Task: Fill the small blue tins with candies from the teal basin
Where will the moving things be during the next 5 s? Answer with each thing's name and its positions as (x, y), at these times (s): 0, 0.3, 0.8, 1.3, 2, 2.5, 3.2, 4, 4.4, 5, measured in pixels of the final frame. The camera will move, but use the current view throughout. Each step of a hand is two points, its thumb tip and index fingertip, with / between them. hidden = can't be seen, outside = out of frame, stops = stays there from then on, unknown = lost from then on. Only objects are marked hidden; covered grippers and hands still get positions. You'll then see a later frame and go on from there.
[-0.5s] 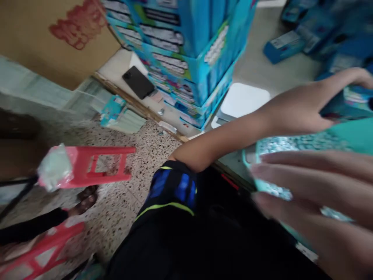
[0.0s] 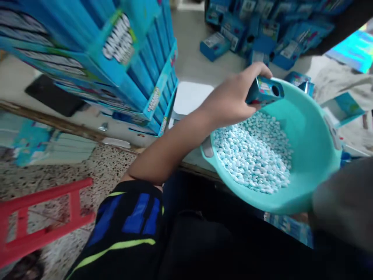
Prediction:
small blue candy tin: (264, 93) (259, 84) (257, 83) (254, 82) (260, 106) (259, 103) (259, 103) (258, 103) (260, 100) (259, 99)
handful of blue and white candies: hidden hidden hidden (241, 134) (326, 62) (316, 72) (305, 75) (309, 71) (312, 70) (315, 66)
left hand: (251, 107)/(266, 82) (253, 101)/(264, 70) (255, 99)/(261, 73) (254, 98)/(262, 70) (255, 120)/(270, 98) (256, 117)/(267, 92) (256, 118)/(268, 90) (258, 118)/(269, 89) (259, 118)/(268, 88) (259, 115)/(271, 85)

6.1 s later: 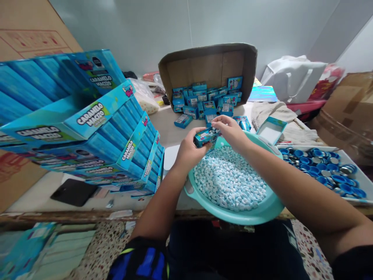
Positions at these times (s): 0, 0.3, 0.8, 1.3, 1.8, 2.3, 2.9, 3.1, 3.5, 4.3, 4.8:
small blue candy tin: (206, 138) (204, 138) (203, 137) (206, 137) (205, 137) (205, 137) (204, 136) (205, 136) (207, 138) (190, 126) (172, 144)
left hand: (212, 144)/(206, 129) (212, 143)/(205, 128) (211, 143)/(204, 127) (211, 144)/(205, 128) (212, 144)/(206, 128) (213, 143)/(209, 128) (213, 141)/(207, 126) (213, 141)/(207, 126) (214, 145)/(211, 130) (199, 129)/(186, 117) (177, 146)/(169, 135)
right hand: (212, 123)/(212, 125) (206, 128)/(207, 128) (209, 127)/(209, 126) (214, 124)/(213, 122) (211, 130)/(208, 128) (212, 133)/(206, 131) (210, 131)/(205, 129) (212, 130)/(205, 129) (212, 138)/(206, 131) (209, 137)/(204, 138) (202, 167)/(202, 161)

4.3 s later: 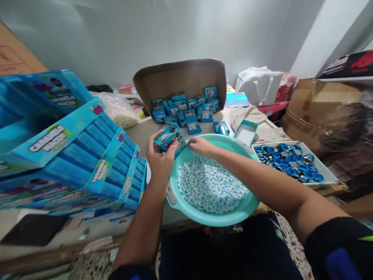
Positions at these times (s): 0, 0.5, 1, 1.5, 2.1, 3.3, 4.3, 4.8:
small blue candy tin: (170, 140) (156, 159) (156, 164) (159, 168) (158, 169) (168, 164) (159, 164) (159, 164)
left hand: (178, 142)/(165, 132) (160, 160)/(151, 150) (156, 153)/(153, 149) (150, 153)/(148, 151) (149, 153)/(147, 151) (175, 159)/(168, 156) (150, 153)/(153, 156) (203, 197)/(206, 201)
right hand: (191, 148)/(187, 149) (188, 178)/(188, 171) (197, 170)/(192, 174) (193, 162)/(188, 164) (193, 161)/(188, 162) (191, 177)/(191, 178) (197, 180)/(196, 179) (200, 177)/(199, 174)

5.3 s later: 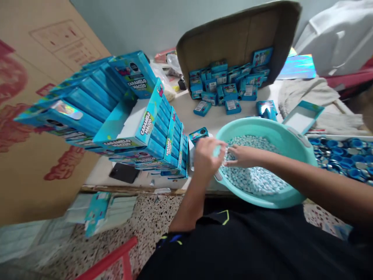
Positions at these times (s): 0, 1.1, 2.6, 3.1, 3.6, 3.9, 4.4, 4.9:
small blue candy tin: (199, 136) (234, 134) (247, 141) (223, 135) (200, 129) (198, 136) (196, 139) (198, 136)
small handful of blue and white candies: (230, 155) (260, 116) hidden hidden hidden hidden hidden hidden
left hand: (224, 145)/(224, 144) (244, 139)/(238, 127) (251, 147)/(249, 137) unknown
right hand: (224, 165)/(227, 156) (258, 105)/(254, 112) unknown

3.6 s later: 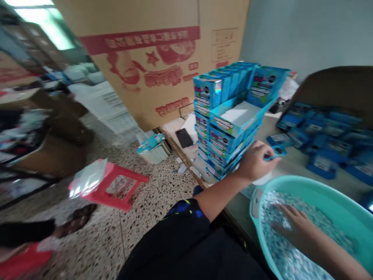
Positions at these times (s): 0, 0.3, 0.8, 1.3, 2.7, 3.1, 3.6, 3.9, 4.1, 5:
small blue candy tin: (275, 153) (262, 156) (261, 157) (265, 157) (293, 164) (282, 163) (268, 159) (271, 159) (271, 159) (260, 158)
left hand: (283, 161)/(273, 158) (267, 163)/(260, 159) (255, 156)/(257, 147) (249, 154)/(258, 142) (277, 165)/(298, 172) (271, 165)/(286, 158) (265, 160)/(263, 147) (256, 153)/(260, 142) (247, 155)/(255, 139) (261, 165)/(254, 145)
right hand: (277, 221)/(269, 206) (271, 218)/(266, 211) (289, 209)/(285, 208) (292, 208)/(287, 206) (291, 214)/(285, 211) (289, 212)/(281, 207) (284, 214)/(280, 209) (278, 218)/(278, 209) (278, 220)/(280, 214) (285, 211)/(278, 212)

